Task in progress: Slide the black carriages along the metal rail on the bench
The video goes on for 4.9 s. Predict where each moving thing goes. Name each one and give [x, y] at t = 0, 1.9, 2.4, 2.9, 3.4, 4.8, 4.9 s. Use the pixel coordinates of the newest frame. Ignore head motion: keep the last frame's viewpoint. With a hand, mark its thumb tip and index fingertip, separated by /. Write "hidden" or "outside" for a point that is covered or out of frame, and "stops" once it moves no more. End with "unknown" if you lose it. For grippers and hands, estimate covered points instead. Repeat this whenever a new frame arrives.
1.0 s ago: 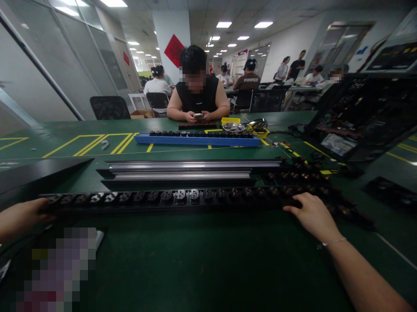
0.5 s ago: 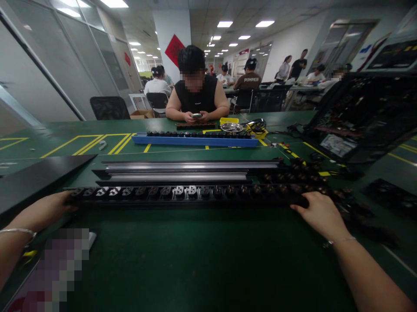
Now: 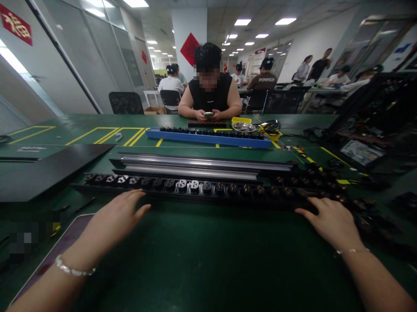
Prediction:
long black metal rail: [199, 192] [213, 195] stops
black carriage: hidden [286, 190] [290, 191] [297, 192] [305, 192] [312, 190] [314, 189]
left hand: [148, 206]/[144, 194] [243, 200]/[242, 183] [240, 201]/[244, 187] [240, 201]/[245, 187] [240, 200]/[245, 187] [237, 198]/[242, 185] [238, 198]/[242, 185]
right hand: [297, 208]/[303, 203] [328, 178]/[319, 178] [284, 192]/[286, 186] [290, 191]/[293, 189] [299, 191]/[301, 189] [307, 189]/[309, 186] [308, 189]/[310, 186]

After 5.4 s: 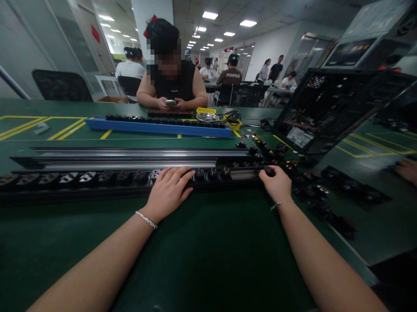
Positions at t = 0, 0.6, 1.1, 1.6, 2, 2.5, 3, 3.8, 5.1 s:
black carriage: [269, 172] [267, 169] [268, 165] [269, 165] [269, 165] [270, 165] [280, 170] [284, 172] hidden
right hand: [261, 171]/[264, 169] [259, 168]/[263, 165] [260, 165]/[263, 162] [261, 164]/[264, 162] [262, 164]/[266, 162] [263, 164]/[266, 162] [273, 170]/[277, 168] [282, 174]/[283, 169] [222, 167]/[224, 161]

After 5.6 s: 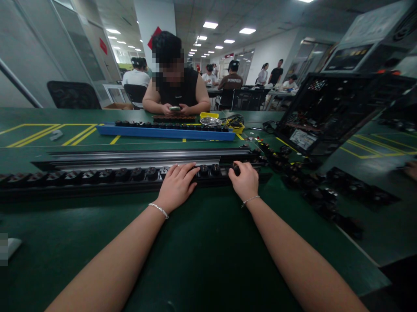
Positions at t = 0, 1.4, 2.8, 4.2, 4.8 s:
black carriage: [237, 169] [247, 168] [261, 167] [272, 166] [283, 169]
right hand: [232, 169]/[233, 163] [242, 168]/[243, 163] [256, 168]/[259, 162] [267, 168]/[270, 161] [276, 170]/[279, 165]

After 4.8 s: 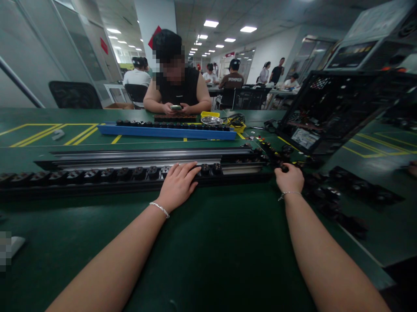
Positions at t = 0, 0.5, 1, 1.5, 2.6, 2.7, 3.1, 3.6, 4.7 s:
black carriage: [216, 168] [216, 168] [216, 168] [219, 169] [224, 169] [225, 169] [229, 169] [232, 169] [237, 168]
right hand: [278, 169]/[281, 164] [280, 174]/[285, 169] [285, 170]/[287, 165] [216, 171]/[219, 166] [220, 170]/[223, 166] [221, 170]/[224, 166] [225, 170]/[227, 166] [229, 170]/[231, 166] [234, 169]/[235, 166]

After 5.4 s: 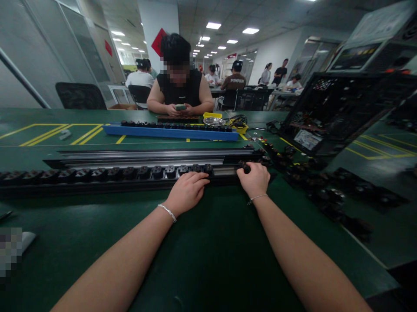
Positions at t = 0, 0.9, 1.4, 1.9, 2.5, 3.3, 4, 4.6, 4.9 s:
black carriage: [246, 168] [256, 167] [261, 167] [266, 166] [270, 167] [275, 166] [280, 166] [284, 167] [300, 168]
right hand: [242, 169]/[244, 166] [252, 168]/[254, 165] [257, 168]/[260, 165] [261, 167]/[266, 164] [264, 168]/[268, 164] [269, 168]/[273, 165] [274, 168]/[278, 164] [276, 168]/[280, 166] [291, 168]/[297, 166]

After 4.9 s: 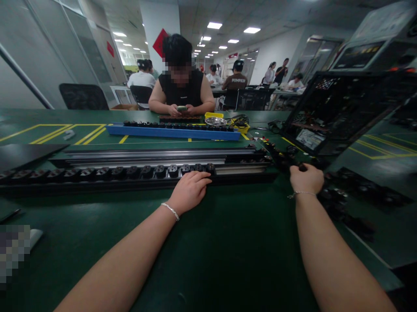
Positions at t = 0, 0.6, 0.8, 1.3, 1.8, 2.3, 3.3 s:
black carriage: [211, 168] [211, 168] [211, 168] [212, 168] [217, 168] [222, 168] [232, 168]
left hand: [206, 186]/[212, 182] [201, 186]/[209, 177] [200, 185]/[207, 176] [196, 184]/[202, 178] [200, 183]/[203, 177] [200, 183]/[206, 178] [196, 181]/[205, 177]

